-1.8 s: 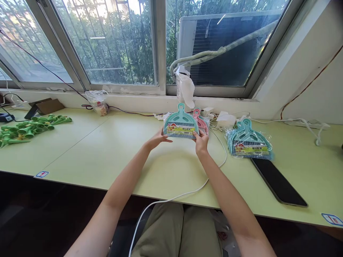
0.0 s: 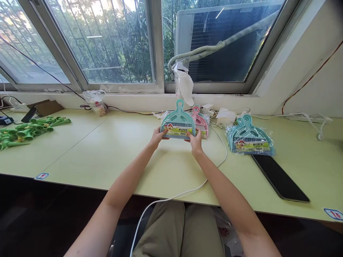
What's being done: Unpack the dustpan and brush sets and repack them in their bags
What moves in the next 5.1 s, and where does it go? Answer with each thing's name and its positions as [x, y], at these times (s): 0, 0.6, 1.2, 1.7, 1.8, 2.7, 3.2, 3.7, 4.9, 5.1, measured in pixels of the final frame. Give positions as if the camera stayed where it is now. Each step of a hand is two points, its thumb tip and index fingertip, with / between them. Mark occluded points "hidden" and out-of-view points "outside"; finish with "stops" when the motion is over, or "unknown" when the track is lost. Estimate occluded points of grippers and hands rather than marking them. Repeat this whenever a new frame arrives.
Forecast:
teal dustpan and brush set in bag: [178, 123] [176, 124] [177, 125] [178, 125] [178, 125] [173, 125] [150, 128] [145, 128] stops
pink dustpan: [200, 124] [200, 124] [200, 124] [200, 124] [200, 124] [200, 124] [200, 124] [195, 124] [192, 130] [192, 130]
pink brush with white bristles: [200, 125] [200, 125] [200, 125] [200, 125] [200, 125] [200, 125] [200, 125] [195, 124] [192, 130] [192, 130]
clear plastic bag: [201, 124] [201, 124] [201, 124] [201, 124] [201, 124] [201, 124] [201, 124] [196, 123] [192, 128] [192, 129]
yellow-green label card: [203, 131] [203, 131] [203, 131] [203, 131] [203, 131] [203, 131] [203, 131] [195, 132] [192, 137] [193, 137]
left hand: [170, 128]/[168, 129] [170, 129]/[168, 130] [171, 129]/[167, 131] [170, 130]/[166, 133] [170, 130]/[167, 133] [168, 132]/[162, 130] [146, 130]/[140, 132] [142, 131]/[128, 127] [156, 133]/[155, 134] [158, 135]/[157, 132]
right hand: [187, 131]/[193, 130] [186, 130]/[190, 131] [189, 130]/[192, 130] [189, 130]/[192, 128] [188, 130]/[192, 128] [192, 129]/[196, 126] [211, 133]/[210, 135] [207, 134]/[207, 135] stops

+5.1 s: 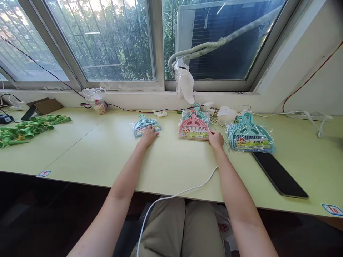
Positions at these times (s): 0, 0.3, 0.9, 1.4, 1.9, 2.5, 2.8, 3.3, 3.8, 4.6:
pink dustpan: [194, 127] [195, 127] [194, 127] [192, 127] [185, 125] [173, 127] [172, 124] [175, 124] [176, 128] [183, 124]
pink brush with white bristles: [194, 127] [195, 127] [194, 127] [192, 127] [185, 125] [173, 127] [172, 124] [175, 124] [176, 128] [184, 124]
clear plastic bag: [194, 126] [195, 125] [194, 125] [192, 125] [185, 124] [173, 125] [172, 123] [175, 123] [176, 126] [183, 122]
yellow-green label card: [195, 134] [196, 134] [196, 134] [193, 134] [189, 131] [175, 134] [174, 132] [178, 132] [179, 132] [187, 129]
left hand: [159, 133]/[157, 130] [159, 133]/[157, 129] [156, 131]/[156, 128] [156, 132]/[156, 126] [161, 123]/[165, 130] [164, 125]/[166, 124] [162, 123]/[163, 121] [162, 121]/[167, 122] [157, 119]/[160, 124] [169, 130]/[170, 139]
right hand: [208, 131]/[208, 133] [208, 131]/[208, 133] [206, 132]/[205, 133] [205, 132]/[204, 133] [199, 126]/[196, 131] [187, 128]/[183, 127] [177, 136]/[177, 140] [182, 129]/[185, 132] [183, 128]/[186, 133] [189, 125]/[191, 131]

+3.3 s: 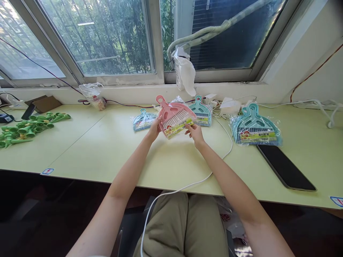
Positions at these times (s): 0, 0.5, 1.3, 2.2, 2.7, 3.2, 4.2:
pink dustpan: [176, 118] [176, 122] [183, 117] [187, 115] [189, 115] [191, 114] [192, 113]
pink brush with white bristles: [176, 118] [176, 122] [183, 117] [187, 115] [189, 115] [191, 114] [192, 113]
clear plastic bag: [176, 116] [176, 119] [183, 115] [187, 112] [189, 112] stops
yellow-green label card: [178, 126] [179, 126] [185, 121] [189, 120] [190, 120] stops
left hand: [163, 115]/[167, 116] [157, 113]/[160, 119] [170, 124]/[171, 134] [174, 135]/[173, 138] [176, 127]/[172, 131] [174, 124]/[172, 128] [178, 125]/[174, 132]
right hand: [184, 123]/[186, 127] [184, 122]/[188, 127] [190, 119]/[193, 125] [194, 118]/[194, 125] [196, 118]/[196, 125] [200, 116]/[198, 124] [199, 116]/[198, 124]

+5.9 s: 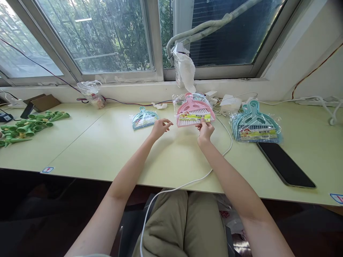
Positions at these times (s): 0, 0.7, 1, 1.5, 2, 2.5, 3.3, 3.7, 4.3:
right hand: [204, 114]/[202, 122] [201, 115]/[198, 122] [202, 115]/[200, 123] [200, 116]/[199, 123] [199, 117]/[199, 125] [198, 120]/[198, 125] stops

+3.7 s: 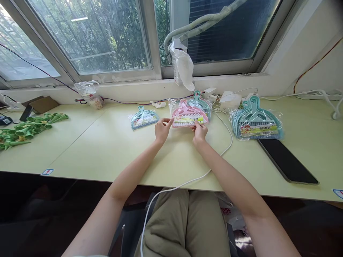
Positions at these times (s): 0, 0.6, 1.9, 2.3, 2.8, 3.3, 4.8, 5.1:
pink dustpan: [189, 115] [188, 115] [191, 113] [189, 113] [180, 119] [173, 123] [179, 114] [184, 117]
pink brush with white bristles: [189, 115] [188, 115] [191, 113] [189, 113] [180, 119] [173, 123] [180, 116] [183, 119]
clear plastic bag: [185, 111] [185, 110] [187, 107] [183, 108] [168, 109] [144, 123] [145, 119] [145, 119]
yellow-green label card: [190, 120] [190, 119] [193, 117] [190, 117] [184, 120] [177, 124] [172, 148] [172, 148]
left hand: [173, 119]/[172, 122] [172, 118]/[171, 120] [176, 122]/[172, 120] [172, 121]/[169, 120] [159, 118]/[155, 115] [130, 120]/[130, 117] [174, 123]/[175, 114] [178, 126]/[178, 115]
right hand: [195, 119]/[195, 124] [196, 119]/[196, 123] [199, 117]/[201, 121] [196, 118]/[199, 121] [189, 119]/[193, 121] [183, 120]/[187, 123] [179, 119]/[183, 115] [180, 120]/[183, 117]

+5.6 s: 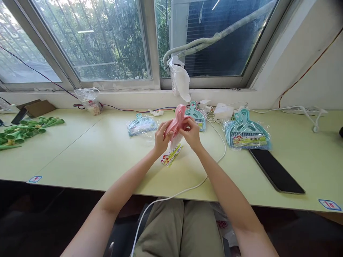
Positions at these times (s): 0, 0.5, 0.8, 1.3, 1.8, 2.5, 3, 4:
pink dustpan: [176, 124] [176, 124] [178, 126] [178, 126] [174, 142] [170, 145] [170, 145] [175, 144]
pink brush with white bristles: [176, 133] [174, 134] [175, 135] [176, 134] [200, 145] [199, 149] [197, 150] [177, 143]
left hand: [173, 131]/[174, 120] [168, 128]/[172, 122] [168, 129]/[171, 123] [167, 130]/[170, 122] [166, 132]/[167, 134] [166, 132]/[164, 136] [165, 132]/[164, 134] [172, 132]/[173, 133]
right hand: [178, 128]/[182, 127] [175, 128]/[178, 128] [177, 129]/[179, 127] [176, 131]/[178, 131] [195, 134]/[200, 133] [195, 143]/[201, 138] [201, 138]/[201, 136] [178, 134]/[178, 131]

